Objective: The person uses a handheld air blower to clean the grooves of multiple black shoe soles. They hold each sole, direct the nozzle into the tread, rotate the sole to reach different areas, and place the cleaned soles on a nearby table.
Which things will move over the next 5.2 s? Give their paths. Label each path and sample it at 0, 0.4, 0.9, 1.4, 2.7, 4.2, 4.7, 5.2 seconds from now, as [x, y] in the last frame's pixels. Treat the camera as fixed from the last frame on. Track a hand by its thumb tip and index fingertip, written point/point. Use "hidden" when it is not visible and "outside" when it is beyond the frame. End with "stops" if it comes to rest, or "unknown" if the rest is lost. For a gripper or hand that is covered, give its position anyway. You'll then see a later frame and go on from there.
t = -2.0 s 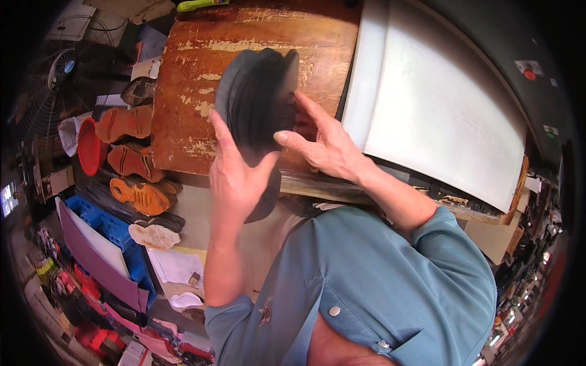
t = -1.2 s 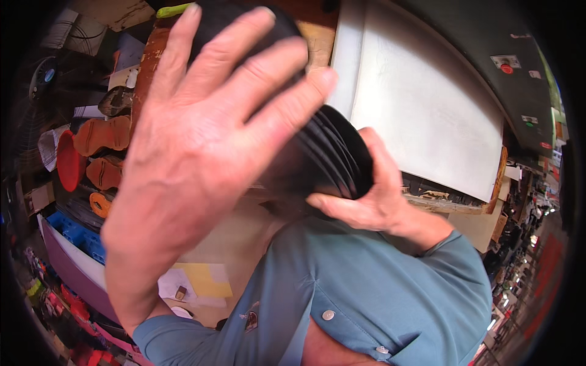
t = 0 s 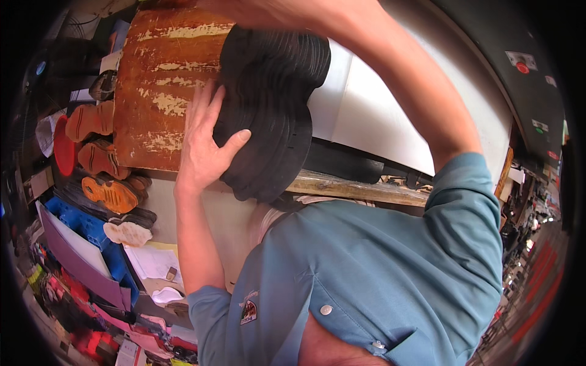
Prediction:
stack of black shoe soles: [270, 110] [261, 106] [259, 98] [265, 108] [244, 100] [229, 93] [230, 97] [230, 99]
green air blower gun with hose: hidden hidden [215, 126] [421, 144] [375, 140] [393, 123] [362, 126] [364, 121]
left hand: [245, 130]/[220, 86] [234, 123]/[210, 85] [91, 113]/[149, 40] [232, 118]/[209, 85] [224, 114]/[195, 77] [211, 112]/[176, 76] [204, 109]/[185, 79] unknown
right hand: outside outside [315, 125]/[303, 96] [403, 138]/[412, 130] [388, 130]/[386, 120] [390, 127]/[394, 119] [370, 122]/[373, 115] [369, 119]/[373, 113]

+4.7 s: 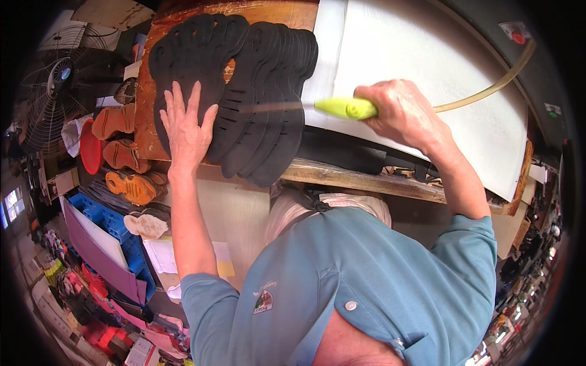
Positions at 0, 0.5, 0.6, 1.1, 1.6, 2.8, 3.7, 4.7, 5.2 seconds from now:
stack of black shoe soles: [236, 96] [236, 98] [236, 98] [235, 98] [235, 96] [234, 91] [230, 87] [227, 85] [225, 84]
green air blower gun with hose: [348, 108] [349, 103] [354, 103] [378, 104] [383, 93] [395, 121] [406, 120] [391, 139] [393, 131]
right hand: [365, 109]/[367, 102] [364, 106]/[368, 100] [368, 115]/[373, 106] [382, 116]/[390, 109] [386, 110]/[389, 102] [394, 123]/[406, 118] [403, 129]/[413, 125] [401, 141]/[407, 135] [398, 144]/[404, 136]

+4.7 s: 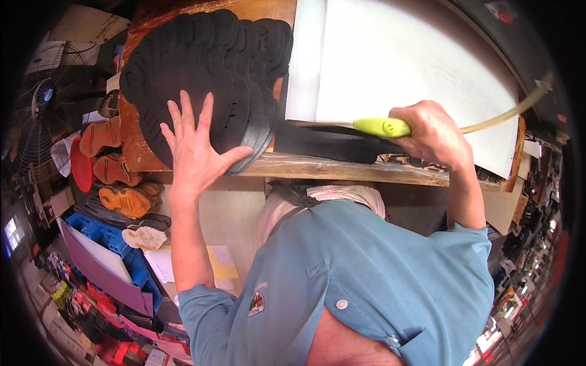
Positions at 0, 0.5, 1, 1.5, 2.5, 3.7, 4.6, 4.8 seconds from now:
stack of black shoe soles: [209, 87] [207, 86] [208, 89] [209, 89] [213, 92] [211, 91] [182, 85] [174, 86]
green air blower gun with hose: [383, 127] [382, 117] [371, 100] [288, 101] outside outside stops
left hand: [240, 142]/[211, 94] [231, 138]/[207, 97] [171, 113]/[142, 101] [153, 117]/[144, 103] [148, 102]/[140, 87] [152, 97]/[141, 83] [157, 96]/[147, 79] [160, 97]/[145, 80]
right hand: [393, 128]/[399, 121] [391, 131]/[396, 122] [384, 111]/[397, 108] [325, 105]/[325, 94] outside [285, 150]/[298, 119] [173, 85]/[192, 78] [162, 102]/[173, 87]

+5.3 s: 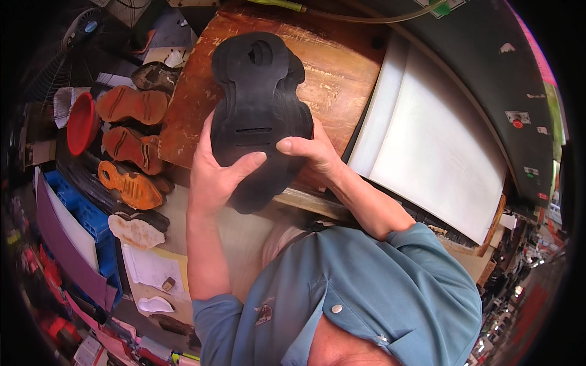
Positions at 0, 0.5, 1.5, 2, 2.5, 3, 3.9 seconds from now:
stack of black shoe soles: [259, 119] [255, 94] [252, 124] [230, 163] [246, 207] [238, 219] [228, 185]
left hand: [262, 155]/[234, 102] [237, 152]/[228, 92] [235, 157]/[184, 111] [192, 189]/[240, 147] [217, 207]/[235, 172] [217, 218]/[234, 186] [185, 208]/[202, 179]
right hand: [282, 144]/[264, 110] [306, 139]/[338, 54] [265, 154]/[241, 99] [250, 222]/[244, 153] [269, 200]/[272, 210] [259, 217]/[252, 217] [276, 12]/[292, 6]

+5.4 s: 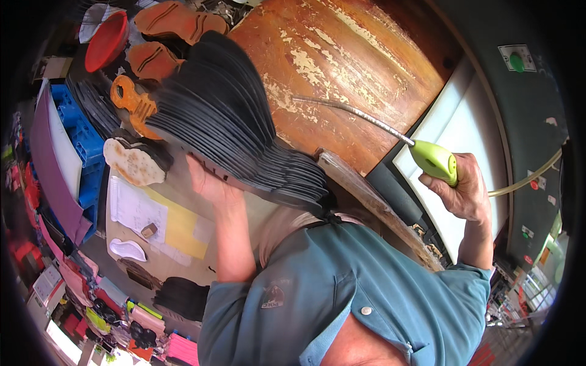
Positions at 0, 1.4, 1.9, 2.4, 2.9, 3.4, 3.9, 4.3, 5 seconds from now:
stack of black shoe soles: [233, 133] [227, 152] [221, 153] [217, 149] [220, 133] [224, 138] [211, 153] [223, 149] [233, 135]
green air blower gun with hose: [434, 162] [429, 180] [416, 164] [382, 202] [397, 149] [397, 145] [398, 163] [393, 166] [427, 131]
left hand: [182, 158]/[190, 127] [194, 158]/[200, 129] [186, 174]/[191, 143] [178, 168]/[183, 141] [173, 159]/[186, 126] [178, 168]/[193, 132] [169, 167]/[196, 118] [180, 172]/[195, 137] [180, 170]/[196, 133]
right hand: [416, 195]/[419, 182] [417, 210]/[418, 193] [403, 202]/[406, 189] [385, 207]/[388, 191] [384, 178]/[383, 163] [388, 173]/[387, 159] [386, 186]/[384, 169] [384, 193]/[384, 176] [413, 150]/[417, 146]

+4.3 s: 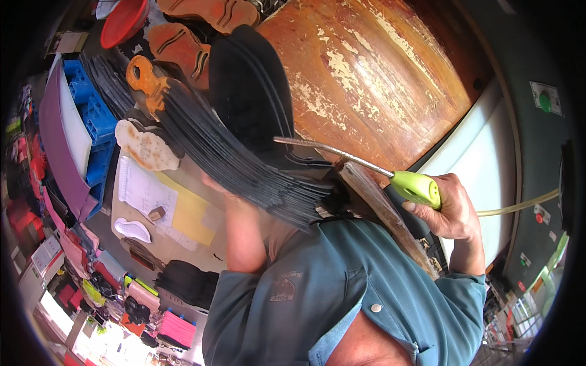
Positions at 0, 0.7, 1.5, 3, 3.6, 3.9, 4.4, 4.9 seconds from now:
stack of black shoe soles: [243, 142] [256, 130] [304, 169] [280, 185] [268, 194] [263, 196] [264, 209] [241, 203]
green air blower gun with hose: [417, 188] [452, 154] [412, 85] stops
right hand: [403, 212]/[405, 195] [435, 170]/[439, 166] [340, 60]/[303, 52] [299, 179]/[330, 102] [295, 194]/[308, 124] [297, 201]/[304, 131] [296, 216]/[295, 140] [251, 241]/[249, 160]

